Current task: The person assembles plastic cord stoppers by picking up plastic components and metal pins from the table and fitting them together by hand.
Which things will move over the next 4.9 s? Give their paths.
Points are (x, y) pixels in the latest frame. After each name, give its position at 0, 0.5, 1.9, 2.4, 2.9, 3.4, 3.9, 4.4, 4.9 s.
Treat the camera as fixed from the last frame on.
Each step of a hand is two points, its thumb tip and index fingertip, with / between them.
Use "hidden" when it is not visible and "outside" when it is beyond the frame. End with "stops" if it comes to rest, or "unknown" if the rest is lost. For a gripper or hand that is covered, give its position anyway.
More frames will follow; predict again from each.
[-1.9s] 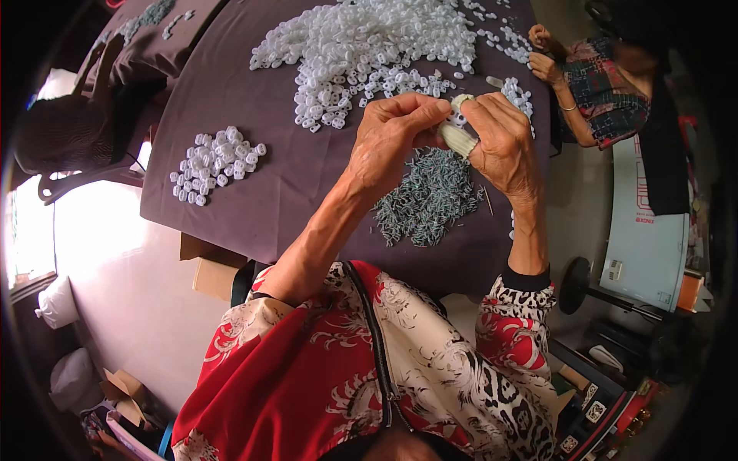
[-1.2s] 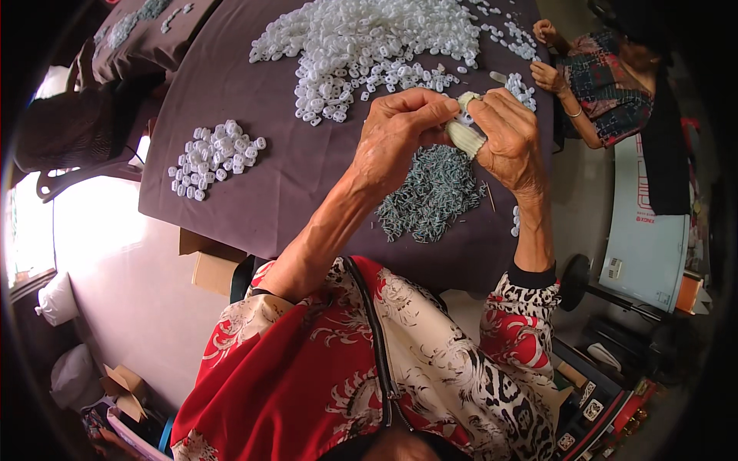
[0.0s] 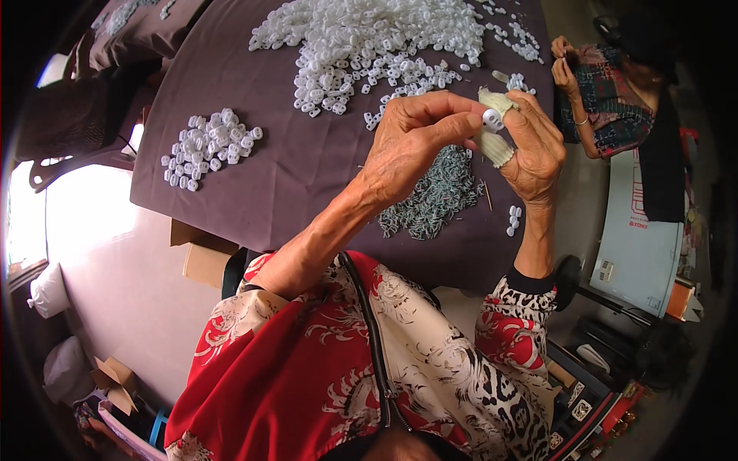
white plastic cord stopper: (491, 119) (478, 115) (470, 119) (468, 123) (462, 110) (463, 108) (454, 103) (457, 113) (455, 101)
left hand: (474, 118)/(482, 117) (467, 111)/(469, 117) (455, 108)/(461, 115) (455, 112)/(459, 117) (449, 102)/(454, 112) (453, 104)/(457, 110) (450, 111)/(449, 115) (442, 103)/(447, 114) (439, 95)/(446, 107)
right hand: (475, 132)/(498, 108) (483, 124)/(485, 104) (481, 125)/(476, 111) (476, 128)/(476, 117) (469, 124)/(479, 100) (479, 121)/(471, 107) (468, 107)/(461, 106) (474, 115)/(464, 120) (471, 119)/(468, 100)

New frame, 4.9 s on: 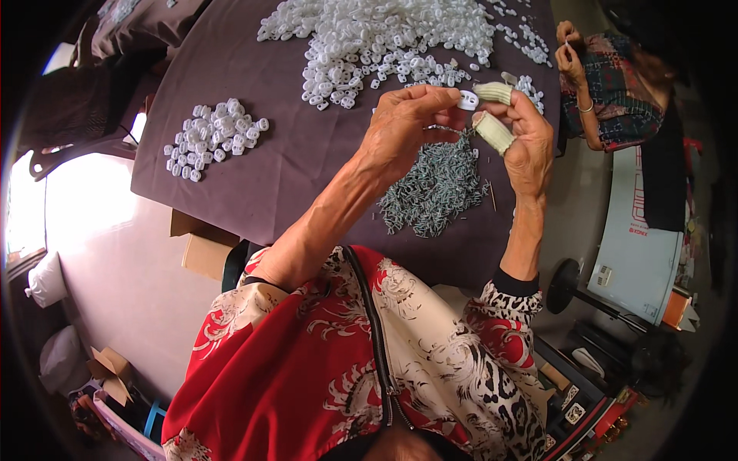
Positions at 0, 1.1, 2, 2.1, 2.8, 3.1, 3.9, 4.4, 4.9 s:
white plastic cord stopper: (468, 100) (475, 111) (475, 114) (474, 114) (470, 112) (468, 113) (376, 108) hidden hidden
left hand: (453, 93)/(458, 105) (457, 102)/(462, 108) (460, 103)/(465, 112) (460, 103)/(465, 114) (456, 103)/(461, 112) (452, 97)/(457, 113) (370, 106)/(370, 112) (205, 123)/(200, 121) (379, 122)/(379, 114)
right hand: (483, 118)/(481, 100) (473, 124)/(482, 99) (478, 132)/(482, 103) (480, 130)/(483, 105) (472, 131)/(477, 102) (471, 129)/(479, 102) (431, 130)/(432, 108) (448, 138)/(446, 122) (435, 151)/(433, 137)

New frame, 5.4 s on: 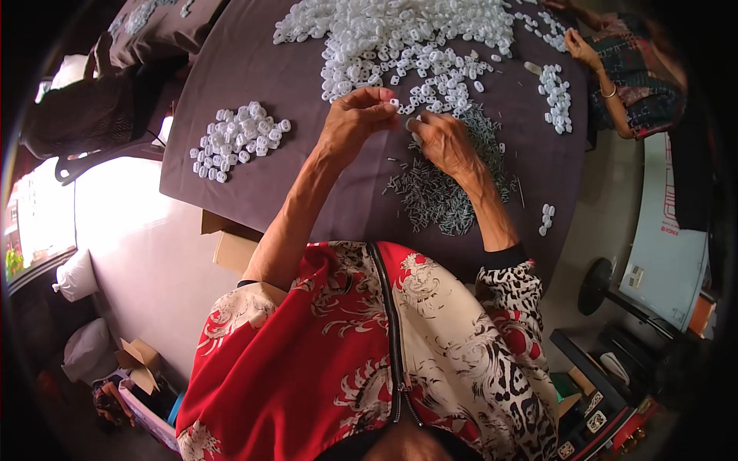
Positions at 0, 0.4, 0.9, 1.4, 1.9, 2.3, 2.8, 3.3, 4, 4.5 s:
small white plastic stopper plunger: (394, 104) (392, 103) (407, 98) (427, 91) (452, 83) (456, 81) (468, 99) (468, 105) (466, 97) (467, 96)
small metal pin: hidden hidden hidden hidden (466, 87) (474, 92) (478, 101) stops
left hand: (390, 104)/(391, 99) (387, 102)/(390, 97) (420, 94)/(422, 89) (419, 88)/(423, 91) (445, 79)/(450, 80) (449, 82)/(453, 80) (463, 99)/(464, 97) (458, 98)/(458, 97) stops
right hand: (422, 129)/(417, 127) (421, 130)/(422, 126) (450, 108)/(438, 92) (441, 105)/(435, 81) (489, 89)/(476, 56) (501, 95)/(492, 56) (498, 106)/(490, 65) (490, 101)/(486, 61) (499, 107)/(489, 62) (502, 108)/(491, 65)

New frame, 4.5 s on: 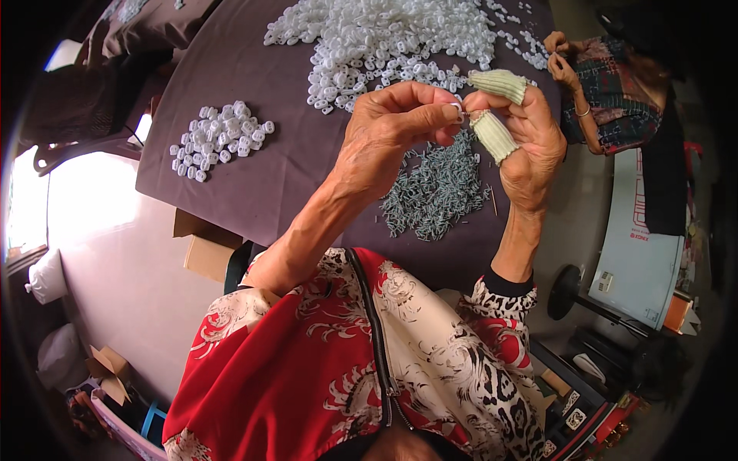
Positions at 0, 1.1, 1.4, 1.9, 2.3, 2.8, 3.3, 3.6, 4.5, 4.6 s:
small white plastic stopper plunger: (457, 109) (453, 107) (442, 94) (441, 94) (391, 64) (331, 43) (320, 43) (344, 48) (397, 69) (411, 77)
small metal pin: (465, 112) (458, 112) (448, 100) (447, 99) hidden hidden hidden hidden hidden hidden
left hand: (446, 109)/(449, 108) (451, 107)/(451, 107) (433, 94)/(440, 92) (434, 94)/(438, 91) (379, 60)/(384, 59) (314, 41)/(322, 39) (311, 40)/(317, 39) (335, 43)/(340, 44) (385, 65)/(389, 66) (401, 73)/(405, 74)
right hand: (487, 123)/(482, 83) (477, 116)/(473, 83) (473, 106)/(463, 72) (465, 110)/(456, 92) (427, 99)/(423, 88) (319, 90)/(319, 70) (356, 115)/(351, 101) (406, 116)/(395, 102) (426, 110)/(422, 106) (447, 99)/(441, 92)

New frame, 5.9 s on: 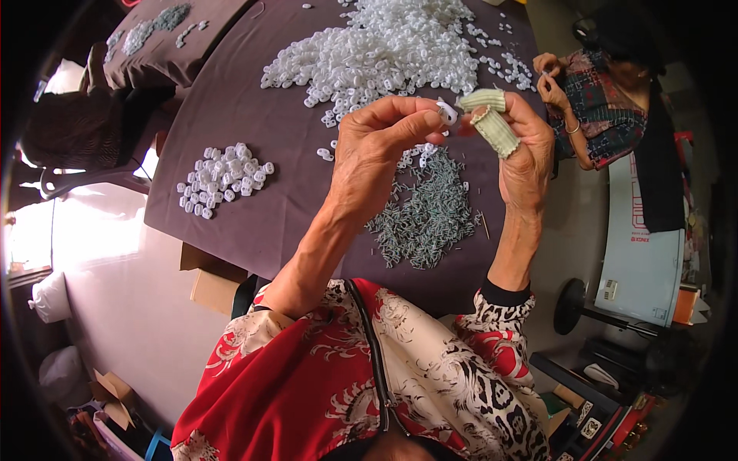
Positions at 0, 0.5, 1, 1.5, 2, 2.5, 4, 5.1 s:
white plastic stopper shell: (447, 112) (465, 104) (463, 111) (460, 109) (458, 111) (456, 110) (452, 113) (441, 119)
left hand: (436, 119)/(440, 111) (437, 117)/(439, 113) (449, 129)/(447, 123) (448, 127)/(447, 123) (447, 128)/(445, 126) (447, 131)/(443, 129) (445, 123)/(446, 126) (432, 122)/(437, 123)
right hand: (482, 118)/(470, 100) (489, 114)/(472, 105) (488, 117)/(471, 107) (483, 116)/(470, 107) (485, 118)/(468, 108) (481, 117)/(466, 108) (468, 120)/(459, 113) (451, 133)/(452, 113)

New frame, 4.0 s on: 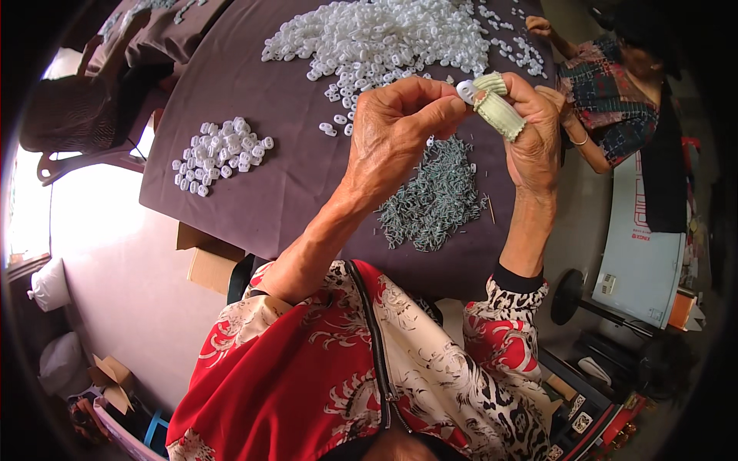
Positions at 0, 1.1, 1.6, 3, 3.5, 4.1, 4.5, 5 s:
white plastic stopper shell: (467, 91) (454, 97) (457, 105) (458, 113) (458, 118) (463, 125) (463, 129) (460, 123)
left hand: (459, 100)/(460, 104) (446, 99)/(450, 101) (438, 91)/(447, 100) (444, 101)/(448, 107) (444, 107)/(449, 113) (448, 113)/(453, 119) stops
right hand: (484, 99)/(474, 92) (464, 112)/(466, 91) (463, 122)/(470, 90) (465, 127)/(466, 101) (467, 131)/(465, 110) (473, 136)/(468, 116) (472, 137)/(468, 122) (463, 133)/(466, 113)

